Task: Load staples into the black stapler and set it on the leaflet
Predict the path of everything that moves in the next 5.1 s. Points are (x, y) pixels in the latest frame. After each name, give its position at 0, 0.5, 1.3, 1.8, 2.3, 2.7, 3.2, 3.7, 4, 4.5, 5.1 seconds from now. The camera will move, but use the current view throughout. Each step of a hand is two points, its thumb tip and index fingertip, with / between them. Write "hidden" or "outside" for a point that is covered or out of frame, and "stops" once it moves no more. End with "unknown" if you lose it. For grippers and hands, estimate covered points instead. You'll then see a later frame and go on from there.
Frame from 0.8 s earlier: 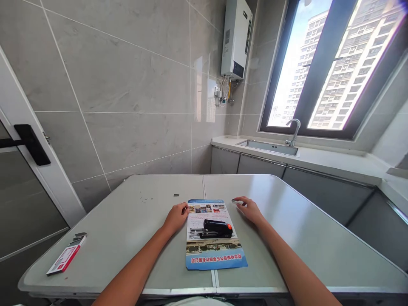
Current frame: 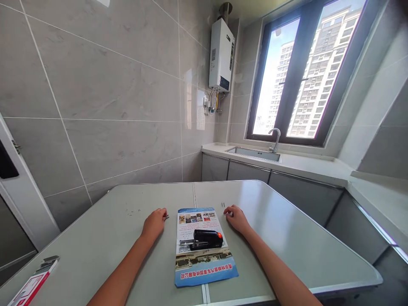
black stapler: (207, 239) (206, 237) (208, 227) (208, 229) (208, 228) (208, 228) (209, 230) (204, 232) (220, 208) (225, 211) (221, 219)
long staple strip: (166, 218) (178, 214) (192, 226) (190, 229) (190, 229) (189, 227) hidden hidden hidden hidden hidden
left hand: (163, 217)/(168, 217) (179, 217)/(180, 219) (193, 227)/(196, 223) (193, 229)/(195, 228) (192, 230)/(194, 227) (185, 230)/(189, 230) (196, 239)/(192, 231) (197, 233)/(192, 233) (182, 217)/(183, 214) (184, 223)/(186, 217) (185, 223)/(186, 216)
right hand: (228, 215)/(224, 215) (211, 244)/(203, 226) (209, 235)/(206, 226) (209, 237)/(206, 229) (209, 236)/(208, 230) (209, 235)/(206, 228) (210, 237)/(207, 227) (206, 238)/(203, 226) (220, 210)/(220, 209) (225, 215)/(226, 213) (223, 224)/(219, 218)

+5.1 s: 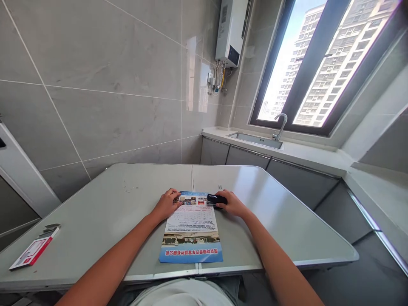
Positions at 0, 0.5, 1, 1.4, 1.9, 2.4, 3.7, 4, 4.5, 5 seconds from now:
black stapler: (217, 200) (214, 198) (211, 199) (211, 200) (211, 199) (223, 193) (233, 222) stops
blue printed leaflet: (192, 224) (196, 225) (196, 225) (196, 225) (196, 225) (196, 225) (230, 230) (228, 228) stops
right hand: (218, 205)/(215, 199) (214, 200)/(207, 193) (214, 201)/(206, 194) (213, 202)/(205, 196) (214, 202)/(206, 193) (227, 198)/(225, 193) (234, 229)/(230, 213) (237, 201)/(233, 198) (237, 193)/(240, 196) (237, 193)/(240, 196)

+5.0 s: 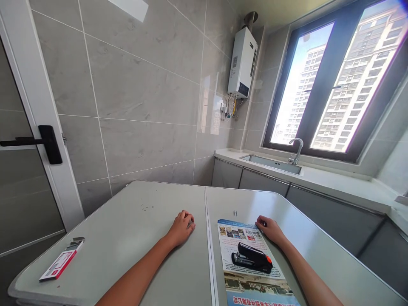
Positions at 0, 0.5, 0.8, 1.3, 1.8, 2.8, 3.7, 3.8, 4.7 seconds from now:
pair of short staple pieces: (235, 213) (235, 213) (235, 213) (235, 213) (235, 213) (235, 216) (202, 196) (201, 197) (190, 202)
left hand: (194, 223)/(194, 223) (194, 223)/(194, 224) (194, 220)/(195, 224) (194, 220)/(195, 224) (195, 220)/(195, 223) (233, 219)/(237, 217) (204, 205)/(207, 202) (196, 207)/(198, 203) (219, 220)/(220, 220)
right hand: (256, 222)/(259, 226) (256, 222)/(259, 226) (256, 221)/(259, 225) (256, 222)/(259, 226) (256, 227)/(258, 229) (259, 263)/(254, 246) stops

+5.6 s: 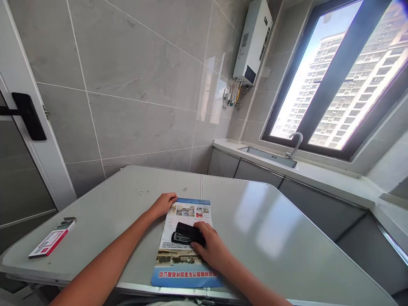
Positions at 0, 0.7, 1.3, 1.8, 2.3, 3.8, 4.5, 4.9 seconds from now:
black stapler: (189, 235) (182, 226) stops
blue printed leaflet: (187, 241) (175, 234) (174, 232) (172, 230) stops
left hand: (177, 199)/(177, 204) (173, 200)/(176, 199) (168, 198)/(170, 198) (164, 193)/(165, 194) (165, 196)/(167, 196) (170, 198)/(174, 197) (169, 194)/(170, 197) (169, 194)/(170, 196)
right hand: (195, 246)/(192, 231) (178, 243)/(179, 226) (198, 220)/(197, 219) (214, 205)/(216, 213) (226, 204)/(225, 210) (229, 204)/(227, 199) (204, 248)/(193, 235) (194, 254)/(190, 250)

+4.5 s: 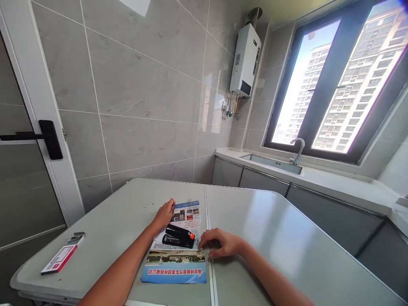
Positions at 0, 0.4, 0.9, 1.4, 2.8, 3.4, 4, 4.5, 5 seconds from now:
black stapler: (178, 237) (178, 237) (178, 237) (178, 237) (178, 237) (212, 243) (213, 239) stops
blue printed leaflet: (178, 242) (178, 242) (191, 249) (199, 254) (210, 258) (213, 251) stops
left hand: (174, 206)/(175, 208) (174, 206)/(175, 208) (185, 208)/(186, 212) (192, 222)/(195, 221) (198, 235)/(208, 228) (201, 233)/(209, 226) (196, 228)/(204, 222) (200, 251)/(201, 240) (197, 251)/(195, 240)
right hand: (210, 262)/(199, 249) (201, 269)/(197, 265) (215, 275)/(210, 272) (226, 280)/(221, 278) (225, 252)/(228, 252) (217, 253)/(211, 240) (218, 243)/(210, 232) (220, 237)/(212, 235) (224, 241)/(213, 235)

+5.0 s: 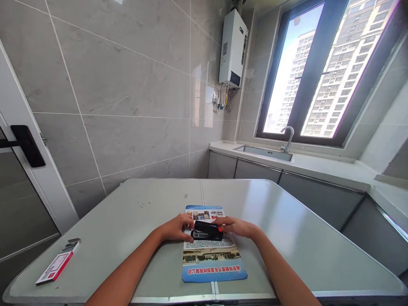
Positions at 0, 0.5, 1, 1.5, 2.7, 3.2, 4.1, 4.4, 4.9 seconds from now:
black stapler: (207, 231) (205, 230) (207, 223) (206, 217) (205, 215) (212, 225) (209, 236) stops
long staple strip: hidden hidden hidden (194, 215) (189, 213) (184, 206) (193, 221) (198, 216) (197, 217)
left hand: (194, 243)/(192, 234) (194, 242)/(193, 234) (186, 207)/(191, 204) (187, 208)/(193, 209) (190, 215)/(192, 215) (186, 207)/(184, 208) (192, 222)/(194, 222) (198, 221)/(198, 219) (197, 220)/(198, 216)
right hand: (220, 230)/(209, 226) (217, 227)/(209, 224) (208, 230)/(207, 225) (215, 218)/(206, 216) (218, 219)/(207, 215) (213, 233)/(214, 224) (212, 246)/(209, 232) (210, 233)/(200, 219) (207, 230)/(199, 221)

